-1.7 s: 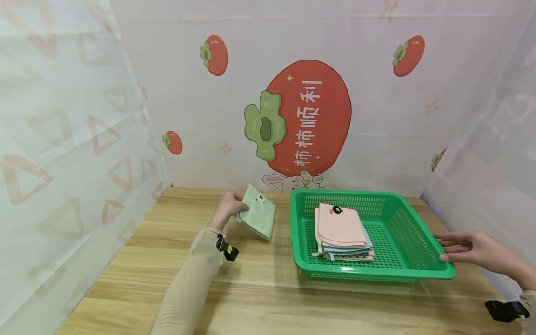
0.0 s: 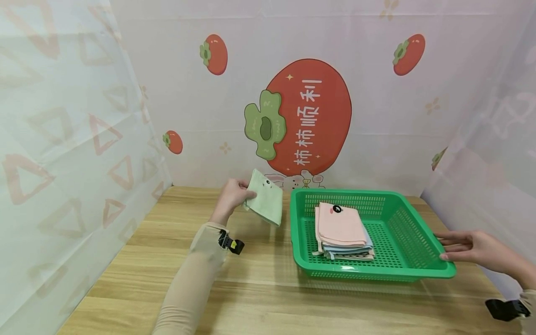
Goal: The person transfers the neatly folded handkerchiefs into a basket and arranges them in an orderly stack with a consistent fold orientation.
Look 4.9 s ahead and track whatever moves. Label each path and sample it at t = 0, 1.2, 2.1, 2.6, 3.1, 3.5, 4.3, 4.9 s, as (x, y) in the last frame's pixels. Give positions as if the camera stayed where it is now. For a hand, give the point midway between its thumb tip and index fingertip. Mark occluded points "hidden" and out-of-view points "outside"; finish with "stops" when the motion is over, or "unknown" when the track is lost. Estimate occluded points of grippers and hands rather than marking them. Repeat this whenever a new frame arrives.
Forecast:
folded light green handkerchief: (265, 197) (277, 189) (290, 189) (300, 190) (306, 191) (313, 192) (324, 193) (335, 197)
left hand: (253, 194) (265, 185) (279, 184) (289, 185) (296, 185) (303, 185) (316, 186) (327, 190)

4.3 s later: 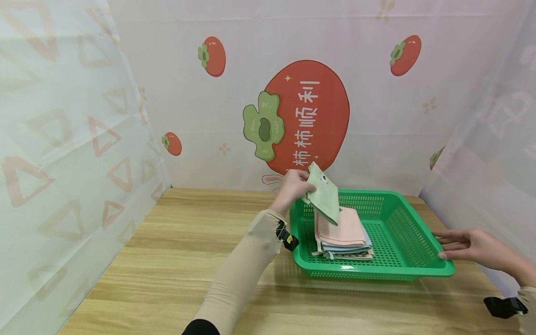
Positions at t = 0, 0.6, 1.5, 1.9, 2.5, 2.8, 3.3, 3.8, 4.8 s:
folded light green handkerchief: (323, 194) (334, 197) (347, 206) (352, 213) (348, 220) (347, 223) (344, 223) (343, 223) (340, 223)
left hand: (315, 186) (326, 190) (336, 199) (341, 205) (337, 209) (331, 208) (328, 214) (326, 211) (317, 206)

